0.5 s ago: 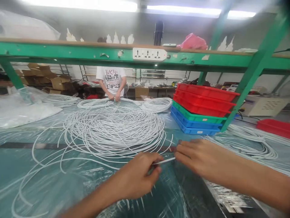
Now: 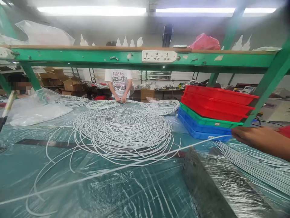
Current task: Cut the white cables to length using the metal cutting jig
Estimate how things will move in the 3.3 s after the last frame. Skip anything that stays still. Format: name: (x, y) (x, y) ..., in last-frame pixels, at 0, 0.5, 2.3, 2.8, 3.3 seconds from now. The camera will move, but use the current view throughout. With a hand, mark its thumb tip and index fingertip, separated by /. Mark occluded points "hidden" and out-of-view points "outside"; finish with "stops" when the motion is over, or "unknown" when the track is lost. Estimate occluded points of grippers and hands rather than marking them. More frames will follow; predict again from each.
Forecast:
large loose coil of white cables: (122, 131) (122, 131) (116, 130) stops

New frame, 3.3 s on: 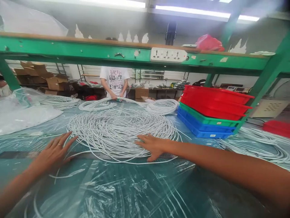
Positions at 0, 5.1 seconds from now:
large loose coil of white cables: (122, 132) (175, 131)
left hand: (72, 150)/(75, 136) (227, 180)/(232, 184)
right hand: (150, 162)/(135, 142) (194, 142)/(191, 139)

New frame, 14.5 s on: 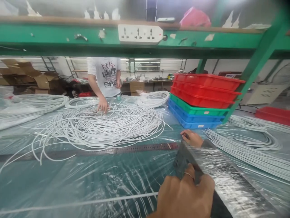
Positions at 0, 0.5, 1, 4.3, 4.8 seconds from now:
white cable: (82, 203) (78, 204) (76, 206) hidden hidden
left hand: (203, 214)/(202, 182) outside/(202, 184) outside/(203, 184) outside/(30, 197) unknown
right hand: (183, 136)/(180, 135) (183, 135)/(180, 135) (183, 136)/(181, 135) (196, 125)/(194, 123) (183, 128)/(181, 126)

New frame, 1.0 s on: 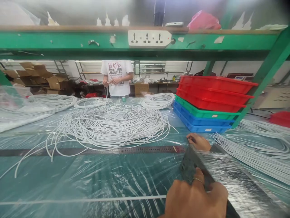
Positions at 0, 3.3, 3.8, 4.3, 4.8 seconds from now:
white cable: hidden hidden hidden (169, 188) (208, 182)
left hand: outside/(212, 189) (16, 206)/(48, 188) unknown
right hand: (189, 139)/(187, 138) (204, 129)/(201, 126) (190, 131)/(187, 129) (181, 136)/(181, 134) (183, 137)/(180, 134)

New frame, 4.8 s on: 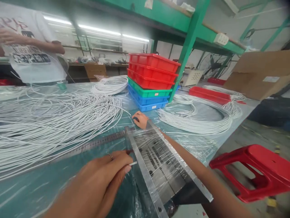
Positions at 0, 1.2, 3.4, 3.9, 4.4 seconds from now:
white cable: (132, 164) (135, 166) hidden hidden outside
left hand: (129, 170)/(135, 166) (130, 169)/(128, 182) unknown
right hand: (134, 120)/(132, 118) (135, 120)/(133, 119) (134, 121)/(133, 120) (134, 121)/(133, 121) (139, 108)/(138, 108)

